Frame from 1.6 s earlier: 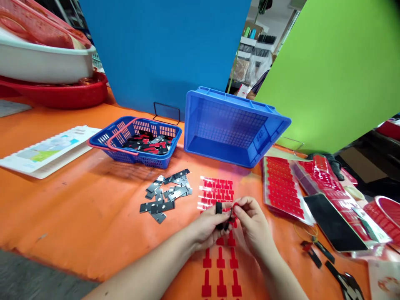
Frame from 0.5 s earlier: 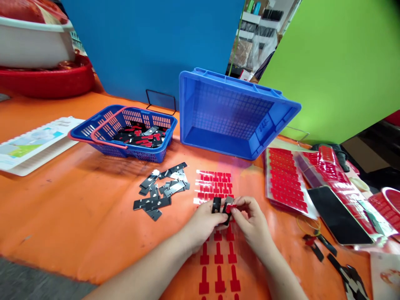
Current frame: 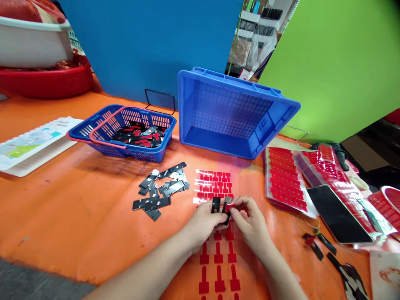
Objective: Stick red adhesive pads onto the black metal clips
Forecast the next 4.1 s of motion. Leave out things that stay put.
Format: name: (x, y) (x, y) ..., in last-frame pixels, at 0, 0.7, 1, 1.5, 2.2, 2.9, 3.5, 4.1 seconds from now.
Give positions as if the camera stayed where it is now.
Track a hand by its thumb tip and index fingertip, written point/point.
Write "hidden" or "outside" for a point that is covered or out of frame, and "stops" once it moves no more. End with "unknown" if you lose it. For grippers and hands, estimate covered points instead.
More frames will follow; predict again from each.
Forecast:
bunch of black metal clips: (222, 208) (221, 208) (221, 208) (221, 209) (221, 210) (221, 209) (224, 211) (213, 205)
red adhesive pad: (229, 208) (229, 207) (229, 207) (229, 207) (228, 206) (228, 204) (232, 206) (218, 199)
left hand: (231, 218)/(232, 209) (230, 218)/(234, 208) (230, 217)/(234, 203) (229, 214)/(231, 206) (232, 213)/(231, 209) (233, 212)/(231, 210) (234, 217)/(234, 210) (220, 207)/(221, 202)
right hand: (234, 209)/(235, 206) (234, 209)/(234, 206) (231, 210)/(232, 207) (233, 209)/(231, 206) (233, 203)/(233, 204) (231, 203)/(234, 196) (238, 196)/(229, 204) (231, 208)/(225, 200)

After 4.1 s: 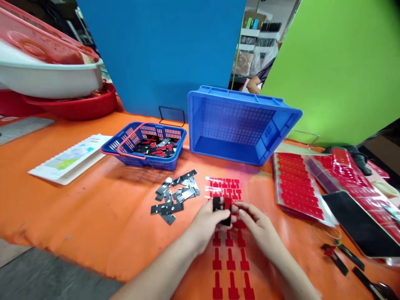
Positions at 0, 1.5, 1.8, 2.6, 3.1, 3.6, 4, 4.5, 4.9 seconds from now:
bunch of black metal clips: (223, 209) (220, 192) (221, 199) (222, 200) (222, 202) (229, 210) stops
red adhesive pad: hidden hidden hidden (243, 211) (233, 218) (239, 212) stops
left hand: (230, 211)/(231, 206) (223, 189)/(222, 195) (226, 198)/(224, 198) (228, 203)/(226, 202) (231, 203)/(228, 202) (233, 222)/(234, 214) stops
right hand: (241, 212)/(234, 205) (237, 221)/(232, 218) (234, 220)/(232, 222) (245, 214)/(248, 211) (235, 219)/(239, 217) (241, 213)/(243, 209) stops

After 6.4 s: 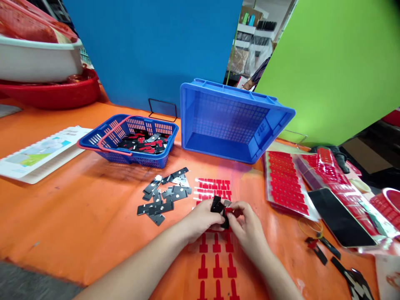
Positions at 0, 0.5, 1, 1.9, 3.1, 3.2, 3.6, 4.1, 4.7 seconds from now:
bunch of black metal clips: (221, 209) (221, 209) (221, 210) (222, 212) (133, 118) hidden hidden hidden hidden
black metal clip: hidden hidden hidden hidden hidden hidden (180, 195) (214, 193) (221, 201)
red adhesive pad: (229, 211) (229, 210) (228, 209) (228, 209) (137, 116) hidden hidden hidden hidden
left hand: (227, 221)/(230, 212) (227, 221)/(231, 211) (231, 217)/(231, 209) (234, 220)/(230, 214) (144, 120)/(139, 111) (155, 134)/(153, 123) (177, 201)/(175, 200) (208, 194)/(212, 193) (223, 206)/(224, 206)
right hand: (231, 214)/(231, 210) (234, 214)/(231, 208) (235, 211)/(234, 210) (234, 207)/(234, 208) (235, 207)/(232, 202) (236, 207)/(232, 201) (238, 216)/(234, 216) (236, 222)/(233, 219) (233, 213)/(231, 217)

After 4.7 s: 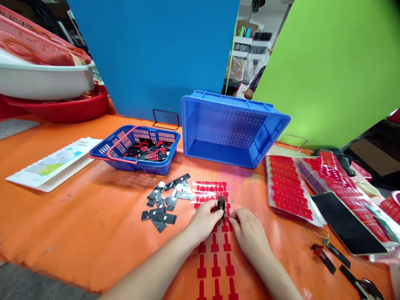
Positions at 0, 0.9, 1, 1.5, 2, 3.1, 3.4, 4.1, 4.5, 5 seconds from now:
black metal clip: (222, 207) (228, 218) (228, 219) (228, 219) (228, 219) (228, 220) (227, 220) (228, 224) stops
left hand: (224, 211)/(226, 211) (232, 225)/(236, 210) (233, 225)/(236, 210) (231, 225)/(237, 210) (231, 226)/(237, 210) (230, 226)/(236, 211) (231, 223)/(235, 212) (234, 223)/(236, 216) (235, 224)/(236, 217) (234, 223)/(233, 221)
right hand: (235, 218)/(233, 222) (234, 215)/(235, 212) (235, 215)/(235, 211) (234, 215)/(233, 212) (233, 216)/(232, 213) (232, 218)/(231, 215) (234, 219)/(231, 215) (234, 213)/(234, 213) (233, 212)/(234, 214) (229, 213)/(235, 202)

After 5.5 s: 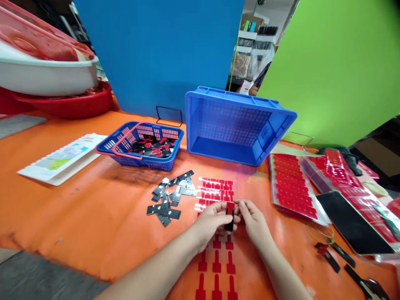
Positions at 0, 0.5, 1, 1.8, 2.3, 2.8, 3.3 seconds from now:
black metal clip: (230, 217) (184, 190) (184, 182) (198, 189) (199, 191) (201, 193) (203, 191)
black metal clip: (189, 192) (189, 192) (192, 185) (205, 193) (207, 193) (209, 195) (211, 195)
red adhesive pad: (231, 208) (184, 189) (184, 182) hidden hidden hidden hidden
left hand: (235, 216)/(235, 210) (192, 195)/(190, 191) (190, 181)/(188, 187) (206, 190)/(209, 191) (208, 190)/(212, 191) (210, 193)/(213, 194) (213, 193)/(215, 193)
right hand: (241, 204)/(234, 204) (233, 213)/(227, 211) (223, 222)/(217, 216) (214, 222)/(216, 217) (216, 225)/(215, 217) (215, 224)/(215, 214) (217, 218)/(214, 220)

